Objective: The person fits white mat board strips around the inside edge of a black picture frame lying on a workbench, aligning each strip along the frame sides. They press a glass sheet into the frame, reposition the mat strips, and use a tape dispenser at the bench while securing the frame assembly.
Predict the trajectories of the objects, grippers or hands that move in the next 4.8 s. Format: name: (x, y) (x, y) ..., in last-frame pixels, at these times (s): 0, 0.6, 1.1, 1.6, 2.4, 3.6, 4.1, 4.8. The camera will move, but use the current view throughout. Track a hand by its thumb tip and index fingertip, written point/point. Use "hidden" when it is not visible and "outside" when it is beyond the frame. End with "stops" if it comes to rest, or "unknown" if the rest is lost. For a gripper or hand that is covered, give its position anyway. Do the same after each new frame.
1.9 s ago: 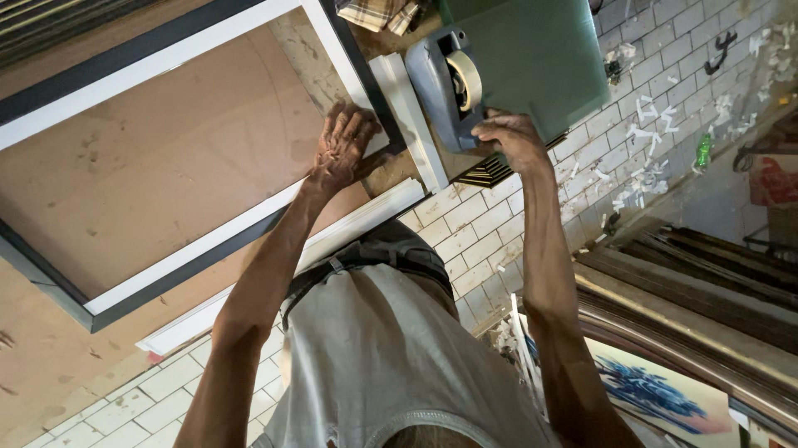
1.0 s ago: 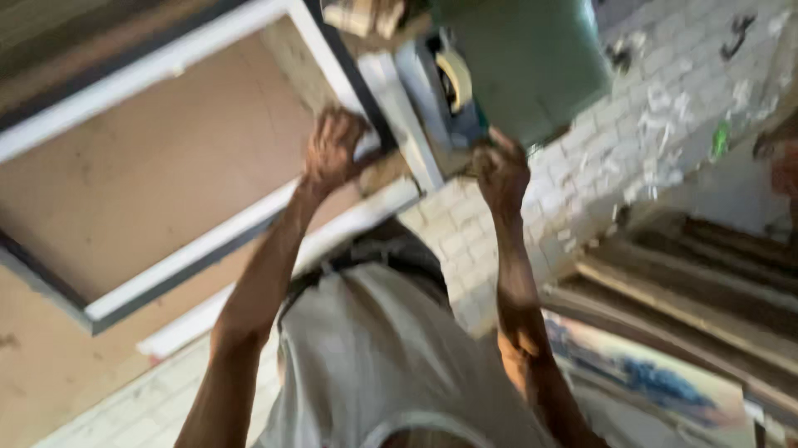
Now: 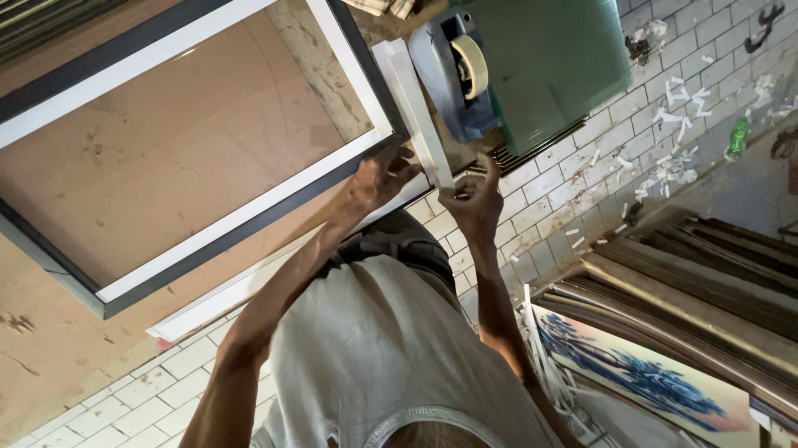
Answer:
short white mat strip: (419, 112) (419, 119) (264, 139) (152, 206) (76, 189) (72, 190) (56, 196) (47, 199)
left hand: (417, 170)/(410, 158) (422, 156)/(417, 160) (277, 128)/(247, 121) (146, 184)/(153, 183) (78, 159)/(65, 162) (117, 149)/(89, 141) (97, 150)/(71, 140) (80, 153)/(52, 134)
right hand: (443, 190)/(481, 155) (426, 190)/(462, 153) (361, 183)/(356, 145) (279, 181)/(271, 158) (192, 172)/(173, 154) (133, 129)/(86, 89) (81, 120)/(79, 112) (49, 76)/(54, 71)

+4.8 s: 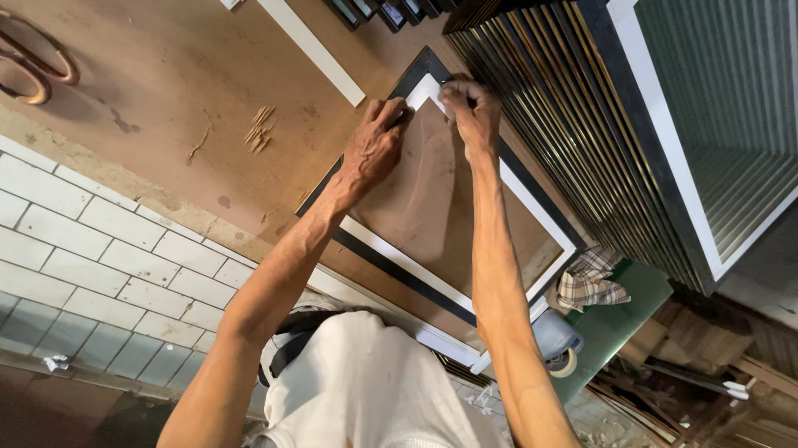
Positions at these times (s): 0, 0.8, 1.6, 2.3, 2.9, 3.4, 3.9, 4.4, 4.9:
short white mat strip: (377, 141) (378, 139) (376, 137) (375, 134) (379, 159) stops
left hand: (398, 129)/(410, 110) (397, 131)/(410, 111) (400, 129)/(408, 111) (399, 122)/(406, 109) (369, 117)/(375, 108) (277, 175)/(288, 165) (259, 181)/(263, 170) (275, 185)/(274, 177) (262, 163)/(261, 157)
right hand: (445, 95)/(445, 92) (436, 95)/(454, 83) (436, 117)/(435, 85) (420, 107)/(435, 76) (481, 277)/(494, 265) (507, 381)/(511, 373) (510, 367)/(513, 361) (492, 365)/(494, 363) (506, 366)/(509, 364)

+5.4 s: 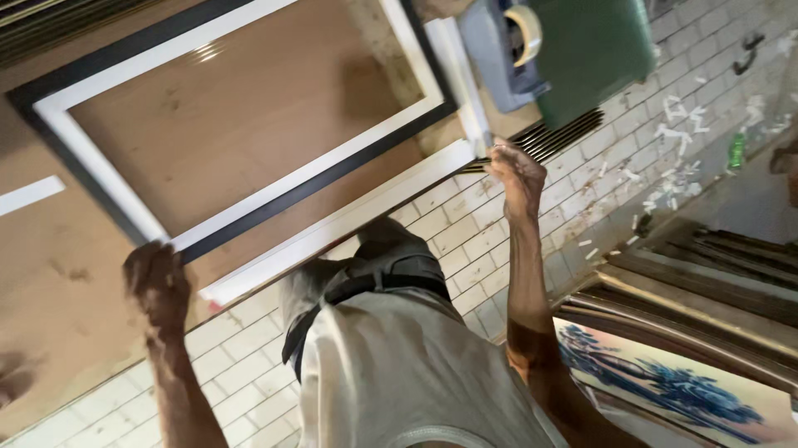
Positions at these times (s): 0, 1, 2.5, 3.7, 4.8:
left hand: (174, 253)/(172, 250) (78, 270)/(122, 230) (160, 237)/(185, 212) (117, 210)/(129, 220) (216, 241)/(208, 230)
right hand: (495, 158)/(498, 145) (256, 255)/(281, 199) (243, 252)/(261, 226) (312, 303)/(332, 276) (308, 297)/(318, 279)

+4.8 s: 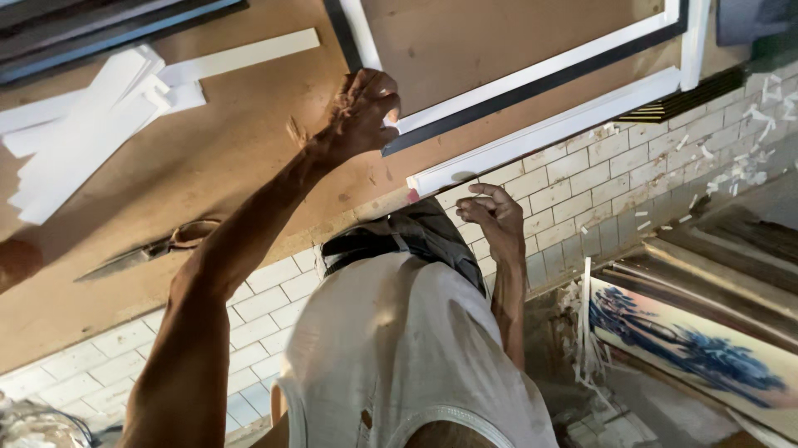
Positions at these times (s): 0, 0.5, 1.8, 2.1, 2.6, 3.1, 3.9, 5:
black picture frame with glass and white mat: (505, 12) (489, 5) (516, 11) outside outside outside outside outside
short white mat strip: (362, 31) (362, 31) (369, 69) outside outside outside hidden hidden
plaid cloth: hidden hidden outside outside outside outside outside (326, 22)
left hand: (391, 131)/(390, 117) (400, 136)/(395, 108) (342, 119)/(340, 141) outside outside outside outside (314, 69)/(282, 53)
right hand: (467, 203)/(472, 188) (493, 199)/(496, 186) (689, 1)/outside outside outside outside outside (652, 8)/outside

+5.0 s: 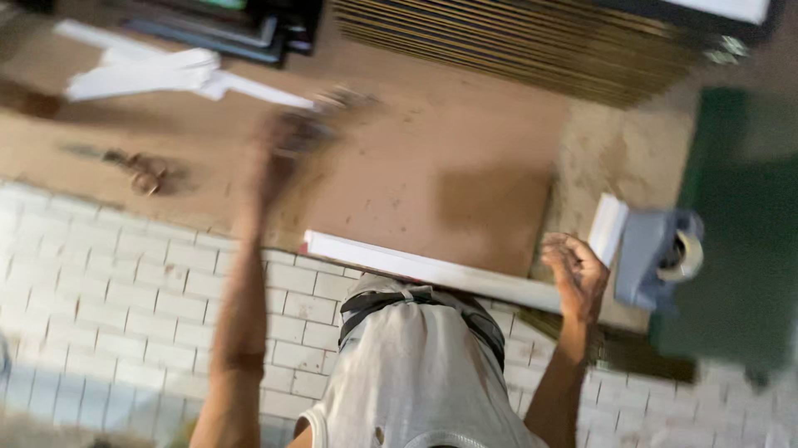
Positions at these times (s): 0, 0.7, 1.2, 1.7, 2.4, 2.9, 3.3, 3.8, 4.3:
plaid cloth: (318, 118) (195, 92) stops
plain black picture frame: hidden hidden hidden hidden outside (740, 368) (575, 173) (416, 170) (437, 166)
left hand: (298, 139)/(285, 119) (432, 298)/(448, 265) (423, 281)/(440, 257) (380, 265)/(403, 239) (397, 275)/(418, 247) (544, 279)/(576, 226) (368, 180)/(368, 167) (289, 117)/(297, 112) (335, 172)/(330, 162)
right hand: (549, 246)/(553, 232) (509, 403)/(516, 395) (542, 403)/(541, 397) (600, 375)/(606, 378) outside (500, 295)/(550, 290) (376, 288)/(398, 252) (372, 250)/(371, 226) (570, 305)/(571, 302)

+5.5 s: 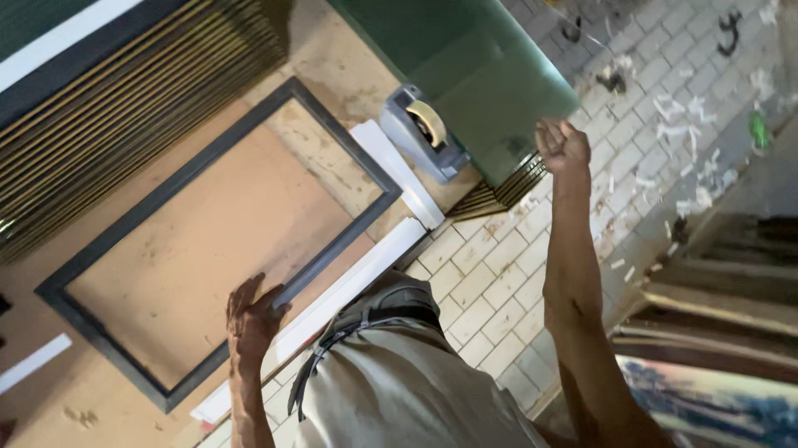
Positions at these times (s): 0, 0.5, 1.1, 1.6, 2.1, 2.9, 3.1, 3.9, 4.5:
clear glass sheet: (461, 56) outside (325, 97) (253, 235) (243, 228) (235, 245) stops
left hand: (288, 305)/(278, 287) (211, 258)/(179, 235) outside (152, 327)/(123, 332) (169, 315)/(124, 326) (185, 336)/(144, 342) stops
right hand: (565, 109)/(557, 110) (643, 114)/(646, 135) (489, 125)/(476, 131) (375, 149)/(370, 132) (370, 151)/(365, 132) (384, 185)/(373, 144) (386, 183)/(373, 150) (318, 163)/(310, 115) (321, 162)/(307, 104)

